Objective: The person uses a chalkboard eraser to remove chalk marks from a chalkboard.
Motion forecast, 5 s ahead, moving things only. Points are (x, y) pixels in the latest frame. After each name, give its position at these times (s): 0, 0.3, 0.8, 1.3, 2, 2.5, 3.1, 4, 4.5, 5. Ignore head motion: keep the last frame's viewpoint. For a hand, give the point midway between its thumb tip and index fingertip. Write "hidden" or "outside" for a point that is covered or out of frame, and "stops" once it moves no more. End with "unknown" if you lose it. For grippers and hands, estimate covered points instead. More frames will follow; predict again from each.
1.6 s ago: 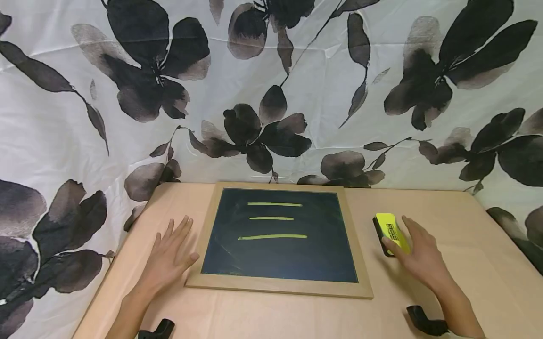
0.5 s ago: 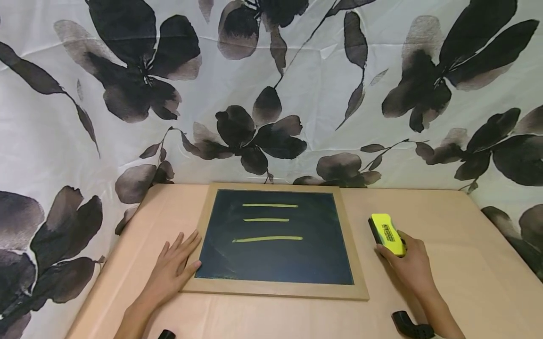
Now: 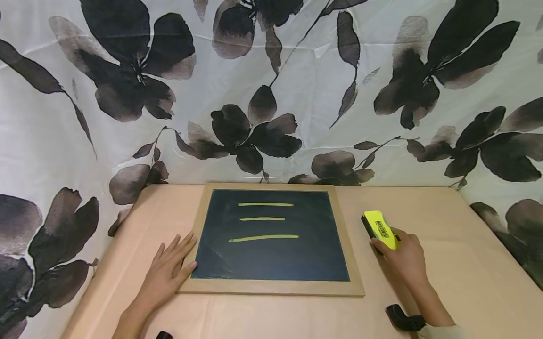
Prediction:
yellow chalkboard eraser: (379, 231) (378, 230) (357, 215) (327, 211) (312, 205) (305, 202) (293, 199) (271, 197) (258, 198) (247, 198)
right hand: (391, 237) (390, 236) (369, 219) (338, 215) (322, 209) (315, 207) (302, 203) (279, 200) (266, 200) (257, 200)

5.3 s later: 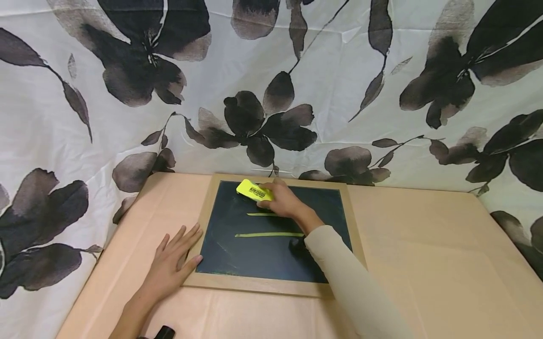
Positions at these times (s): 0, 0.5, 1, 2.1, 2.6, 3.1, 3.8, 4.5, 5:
yellow chalkboard eraser: (254, 192) (260, 194) (295, 196) (308, 195) (285, 192) (264, 190) (246, 192) (257, 195) (293, 195)
right hand: (264, 195) (270, 197) (305, 199) (313, 197) (290, 194) (270, 191) (252, 193) (263, 196) (299, 197)

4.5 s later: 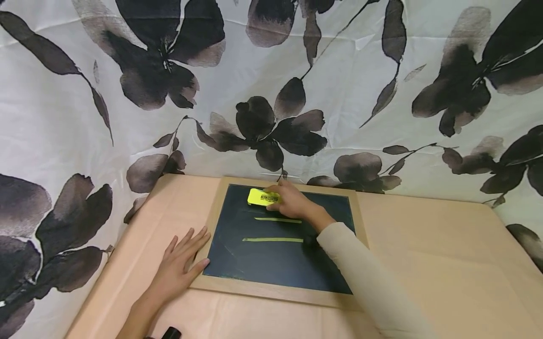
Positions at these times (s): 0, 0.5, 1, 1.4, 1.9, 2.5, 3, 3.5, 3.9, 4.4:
yellow chalkboard eraser: (266, 199) (301, 200) (322, 208) (318, 209) (295, 206) (266, 203) (256, 204) (261, 211) (290, 212) (326, 212)
right hand: (271, 200) (307, 201) (328, 210) (325, 211) (301, 209) (273, 204) (263, 206) (268, 214) (297, 214) (331, 215)

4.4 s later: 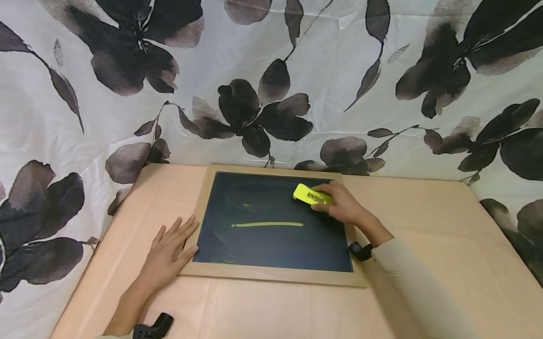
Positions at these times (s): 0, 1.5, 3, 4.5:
yellow chalkboard eraser: (313, 197) (251, 192) (281, 191) (318, 214)
right hand: (318, 200) (257, 193) (289, 192) (325, 215)

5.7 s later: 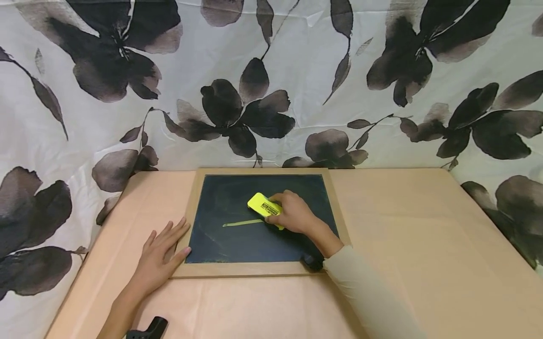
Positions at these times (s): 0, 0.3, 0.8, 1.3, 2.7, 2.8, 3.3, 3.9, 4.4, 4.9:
yellow chalkboard eraser: (266, 209) (254, 209) (232, 211) (224, 216) (311, 214) (311, 213) (281, 210) (238, 214) (227, 220) (223, 233)
right hand: (273, 211) (260, 211) (239, 213) (232, 218) (319, 214) (318, 214) (287, 211) (245, 216) (235, 221) (232, 235)

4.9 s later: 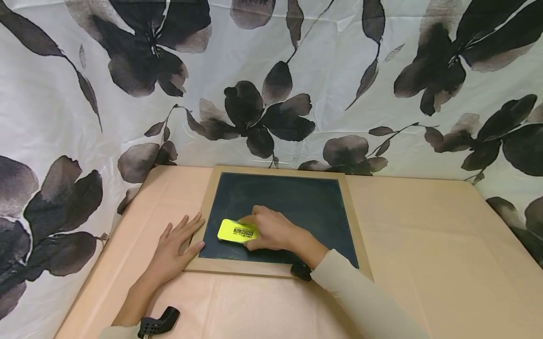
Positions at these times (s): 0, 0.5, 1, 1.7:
yellow chalkboard eraser: (238, 233) (244, 245) (283, 226) (389, 222)
right hand: (247, 235) (252, 246) (291, 229) (399, 222)

